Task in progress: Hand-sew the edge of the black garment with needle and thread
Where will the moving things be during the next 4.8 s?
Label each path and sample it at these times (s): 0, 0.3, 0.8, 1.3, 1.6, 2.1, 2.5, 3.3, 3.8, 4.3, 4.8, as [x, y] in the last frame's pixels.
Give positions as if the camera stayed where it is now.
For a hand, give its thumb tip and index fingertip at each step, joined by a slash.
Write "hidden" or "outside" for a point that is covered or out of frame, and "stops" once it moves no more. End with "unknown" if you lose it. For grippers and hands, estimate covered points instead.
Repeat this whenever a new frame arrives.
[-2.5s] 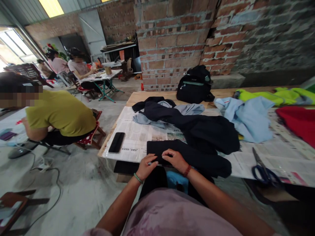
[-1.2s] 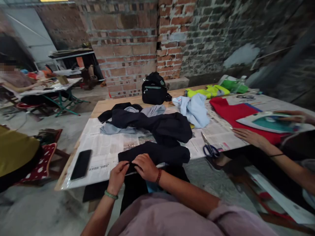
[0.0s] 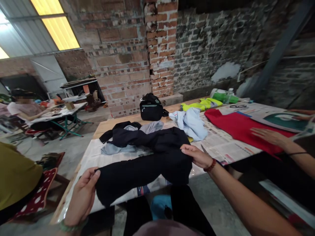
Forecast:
black garment: [148, 168] [152, 179] [151, 178] [149, 180] [148, 180] [148, 180] [149, 180] [148, 179] [149, 180] [149, 180] [147, 179]
left hand: [102, 171]/[102, 169] [119, 173]/[120, 173] [119, 171]/[120, 169] [118, 171]/[119, 169] [118, 171]/[119, 170] [119, 171]/[120, 170] [119, 171]/[120, 169] [119, 171]/[120, 168] [119, 171]/[120, 168] [118, 171]/[120, 168] [122, 171]/[119, 167]
right hand: [181, 150]/[182, 153] [169, 157]/[172, 160] [168, 160]/[166, 157] [157, 166]/[156, 163] [159, 165]/[159, 164] [161, 162]/[160, 162] [162, 164]/[160, 158] [160, 162]/[159, 163] [161, 162]/[159, 163] [160, 164]/[159, 163] [160, 161]/[158, 161]

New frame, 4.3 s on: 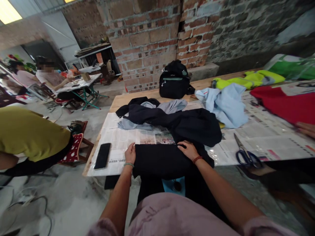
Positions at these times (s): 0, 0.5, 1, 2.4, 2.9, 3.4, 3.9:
black garment: [165, 159] [162, 158] [165, 157] hidden [170, 158] [165, 157] [172, 163]
sewing needle with thread: hidden hidden hidden hidden hidden [235, 133] [181, 184]
right hand: [178, 146]/[177, 145] [179, 143]/[176, 142] [235, 150]/[230, 147] [220, 121]/[217, 121] [221, 121]/[217, 121] [243, 127]/[240, 129] [188, 181]/[186, 182]

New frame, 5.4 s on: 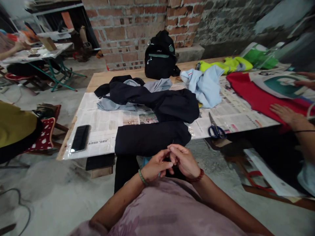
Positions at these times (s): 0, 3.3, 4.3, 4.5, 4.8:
sewing needle with thread: [169, 153] [169, 131] stops
left hand: [172, 163]/[171, 151] [135, 136]/[135, 130] [155, 125]/[155, 123] stops
right hand: [171, 148]/[168, 148] [170, 129]/[167, 128] stops

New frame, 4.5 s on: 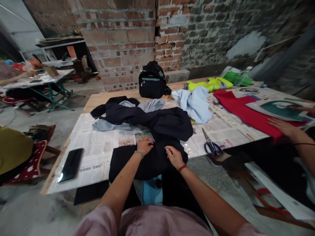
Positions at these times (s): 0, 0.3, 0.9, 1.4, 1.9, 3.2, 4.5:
black garment: [155, 157] [155, 158] [155, 158] [155, 158] [156, 158] [153, 163] [154, 165]
sewing needle with thread: [166, 149] [166, 149] [166, 149] [166, 149] [165, 139] [156, 154] [156, 155]
left hand: [152, 146]/[153, 144] [153, 146]/[154, 144] [154, 146]/[153, 145] [153, 144]/[153, 144] [152, 144]/[154, 144] [151, 155]/[153, 154] [151, 154]/[153, 154]
right hand: [167, 149]/[164, 148] [167, 149]/[164, 148] [167, 149]/[164, 148] [167, 149]/[165, 148] [168, 139]/[166, 139] [160, 155]/[157, 155] [159, 157]/[157, 159]

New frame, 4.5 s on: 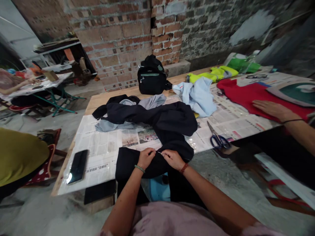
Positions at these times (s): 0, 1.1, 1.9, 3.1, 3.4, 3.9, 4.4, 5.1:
sewing needle with thread: [159, 153] [159, 151] [158, 152] [157, 151] [156, 148] [154, 148] [158, 142] [155, 143]
right hand: [163, 155]/[161, 157] [163, 154]/[160, 155] [160, 155]/[159, 156] [162, 144]/[162, 145] [155, 148]/[155, 149] [154, 147]/[154, 148] [157, 141]/[158, 141] [159, 146]/[155, 149]

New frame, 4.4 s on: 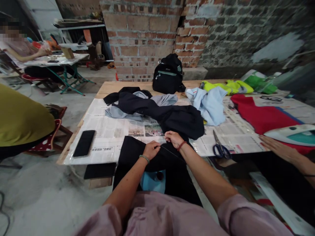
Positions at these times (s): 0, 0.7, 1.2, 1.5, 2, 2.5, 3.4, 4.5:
sewing needle with thread: [165, 136] [164, 136] [192, 118] [207, 109] [224, 103] [244, 97] [252, 97] [165, 141]
right hand: [164, 135]/[165, 135] [168, 140]/[163, 141] [195, 119]/[189, 119] [210, 111]/[205, 111] [228, 107]/[224, 106] [248, 100]/[246, 100] [254, 100]/[251, 97] [168, 141]/[164, 141]

